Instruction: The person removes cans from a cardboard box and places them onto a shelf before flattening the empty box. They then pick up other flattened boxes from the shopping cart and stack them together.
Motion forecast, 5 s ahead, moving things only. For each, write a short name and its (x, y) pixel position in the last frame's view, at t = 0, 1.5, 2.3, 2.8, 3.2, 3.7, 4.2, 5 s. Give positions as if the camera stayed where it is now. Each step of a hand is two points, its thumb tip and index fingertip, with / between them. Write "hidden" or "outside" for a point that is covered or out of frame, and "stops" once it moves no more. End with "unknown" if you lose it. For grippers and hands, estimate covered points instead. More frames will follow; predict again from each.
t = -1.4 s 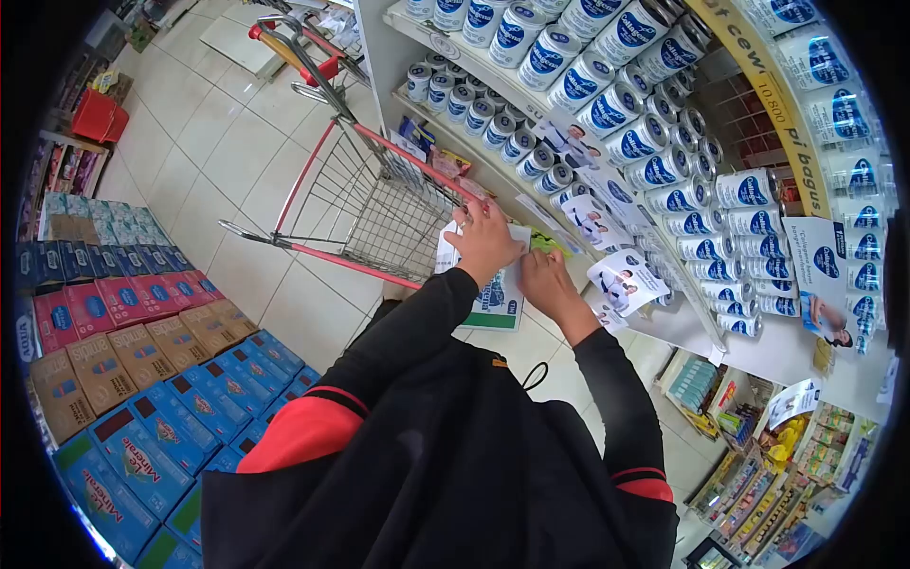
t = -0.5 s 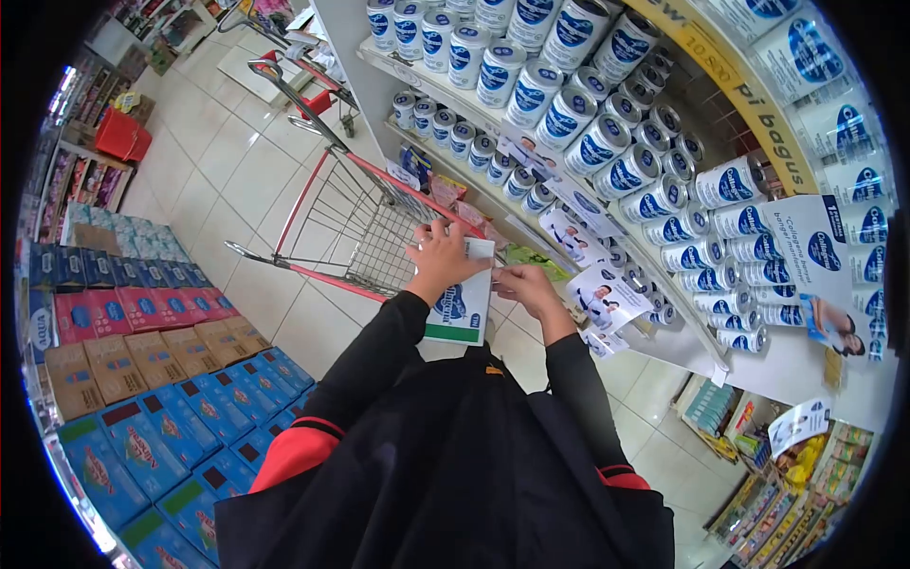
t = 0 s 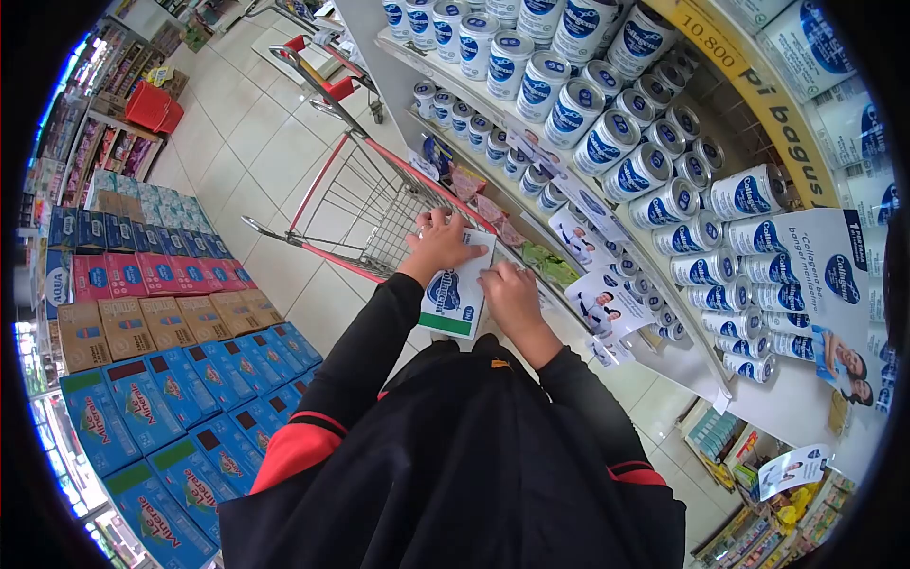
strip of clear packing tape: hidden hidden hidden hidden hidden hidden (455, 274) (494, 298)
left hand: (484, 255)/(465, 228) (461, 253)/(450, 227) (461, 252)/(445, 226) (460, 249)/(445, 225) (459, 246)/(443, 225) (460, 251)/(443, 232) (456, 242)/(446, 226) (448, 234)/(438, 222)
right hand: (483, 281)/(486, 277) (483, 280)/(486, 273) (473, 280)/(485, 275) (476, 289)/(481, 280) (466, 281)/(465, 259) (483, 300)/(470, 290) (452, 285)/(444, 265) (515, 297)/(535, 295)

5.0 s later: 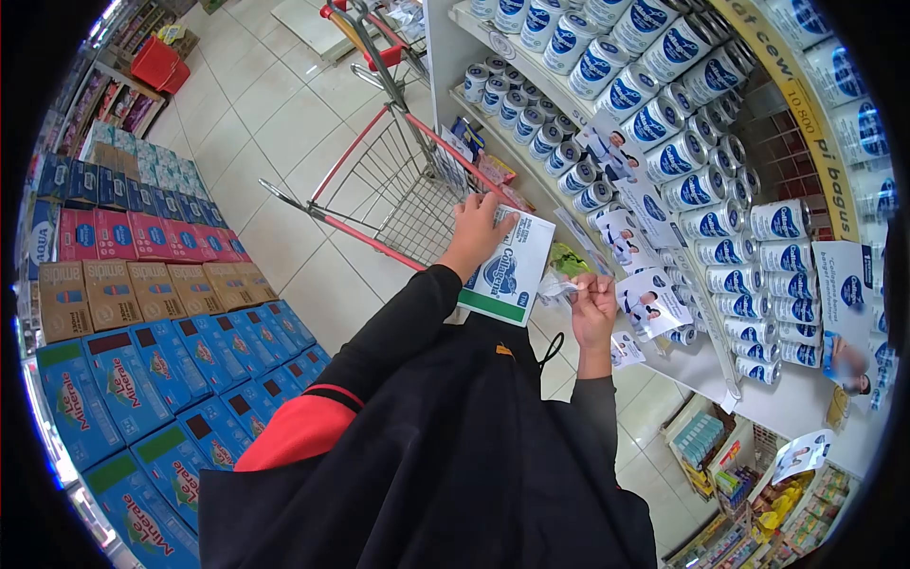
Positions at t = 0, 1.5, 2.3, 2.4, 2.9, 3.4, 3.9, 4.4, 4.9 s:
white cardboard box: (508, 267) (528, 258) (532, 254) (525, 243) (511, 192) (507, 191) (508, 190) (501, 187) (484, 202)
strip of clear packing tape: (559, 287) (609, 330) (620, 308) (622, 295) (592, 225) (583, 282) (566, 306) (576, 295) hidden
left hand: (512, 219)/(501, 205) (500, 260)/(512, 194) (495, 248)/(509, 194) (486, 235)/(499, 183) (478, 157)/(504, 135) (469, 170)/(475, 144) (462, 147)/(461, 149) (448, 166)/(444, 156) (411, 197)/(414, 164)
right hand: (580, 289)/(599, 288) (660, 366)/(666, 372) (661, 335)/(676, 334) (665, 322)/(682, 322) (635, 254)/(662, 264) (635, 329)/(650, 335) (608, 366)/(619, 375) (647, 346)/(653, 351) (484, 216)/(520, 232)

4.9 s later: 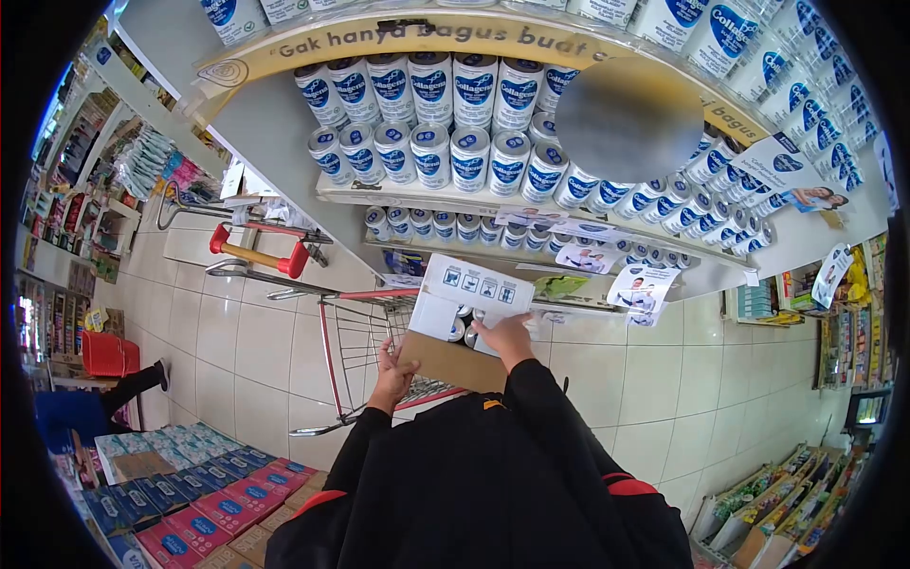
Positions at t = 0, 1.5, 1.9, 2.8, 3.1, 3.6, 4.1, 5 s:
white cardboard box: (466, 321) (484, 305) (489, 308) (472, 299) (468, 297) (470, 297) (472, 305) (481, 302)
white and blue Collagena milk can: hidden (490, 295) (490, 295) (490, 295) (487, 296) (489, 291) (532, 298) (582, 113)
left hand: (414, 363)/(394, 335) (433, 329)/(406, 308) (459, 314)/(428, 272) (401, 275)/(404, 282) (409, 274)/(412, 280) (413, 274)/(412, 280) (417, 276)/(417, 279) (422, 278)/(419, 279)
right hand: (475, 331)/(508, 316) (545, 310)/(546, 311) (544, 313)/(545, 313) (518, 309)/(527, 303) (481, 314)/(487, 292) (481, 299)/(495, 275) (557, 308)/(568, 275) (602, 96)/(614, 85)

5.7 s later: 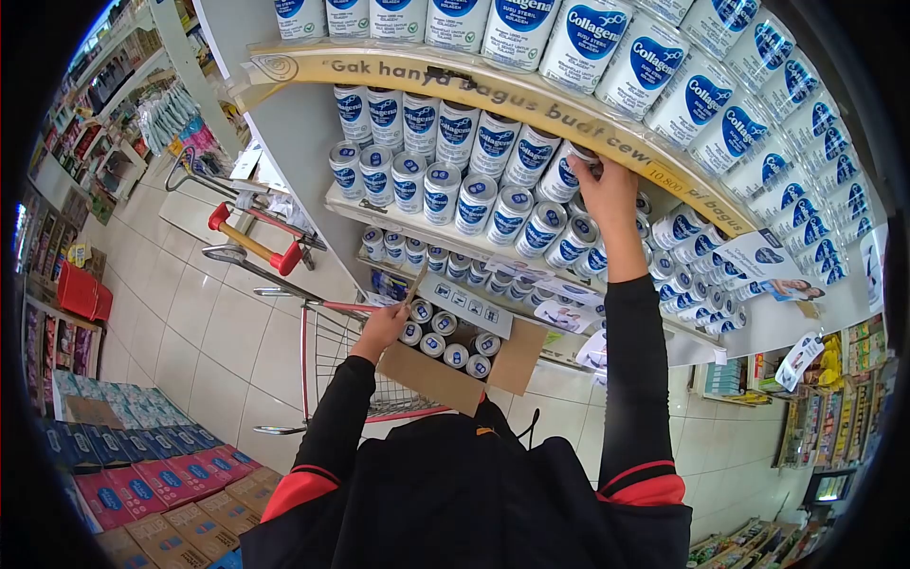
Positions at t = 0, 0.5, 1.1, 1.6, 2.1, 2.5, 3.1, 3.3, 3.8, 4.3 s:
white and blue Collagena milk can: (455, 356) (455, 356) (455, 356) (455, 356) (459, 354) (461, 354) (611, 283) (653, 250) (652, 207) hidden
right hand: (571, 158)/(588, 145) (573, 161)/(588, 146) (572, 159)/(590, 143) (574, 199)/(584, 185) (454, 358)/(463, 338) (450, 361)/(459, 346) (625, 318)/(639, 284) (661, 289)/(676, 257) (656, 208)/(670, 202) (651, 177)/(660, 166)

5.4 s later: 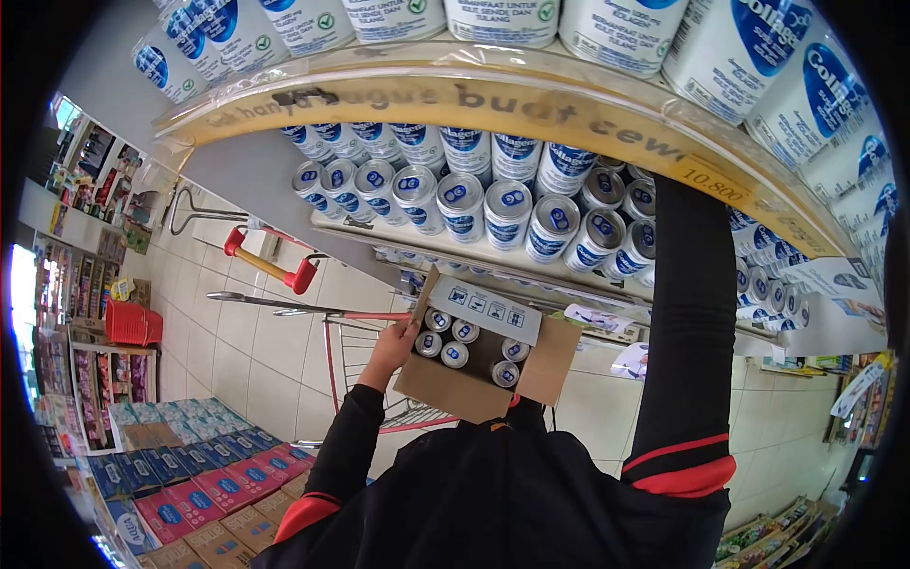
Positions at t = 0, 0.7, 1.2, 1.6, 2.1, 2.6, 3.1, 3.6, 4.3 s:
white and blue Collagena milk can: (515, 350) (515, 350) (515, 350) (512, 349) (513, 346) (536, 340) hidden hidden hidden
right hand: (665, 165)/(673, 150) (676, 150)/(682, 130) (519, 368)/(520, 350) (497, 364)/(509, 343) (496, 357)/(519, 339) (543, 381)/(585, 341) (676, 136)/(691, 116) stops

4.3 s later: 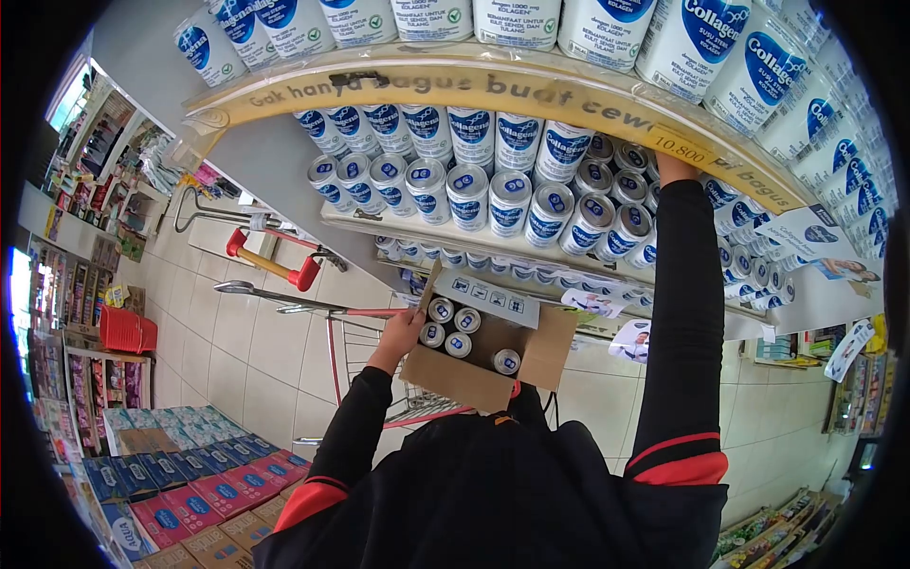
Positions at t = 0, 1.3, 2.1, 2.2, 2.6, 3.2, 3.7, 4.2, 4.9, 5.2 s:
white and blue Collagena milk can: (506, 361) (504, 361) (584, 349) (610, 338) (672, 195) (637, 153) hidden hidden hidden hidden
right hand: (652, 124)/(663, 107) (497, 361)/(501, 356) (615, 370)/(622, 337) (650, 356)/(653, 331) (679, 212)/(708, 188) (626, 121)/(633, 96) (621, 122)/(628, 102) (594, 210)/(606, 193) (444, 348)/(471, 330) (444, 352)/(471, 331)

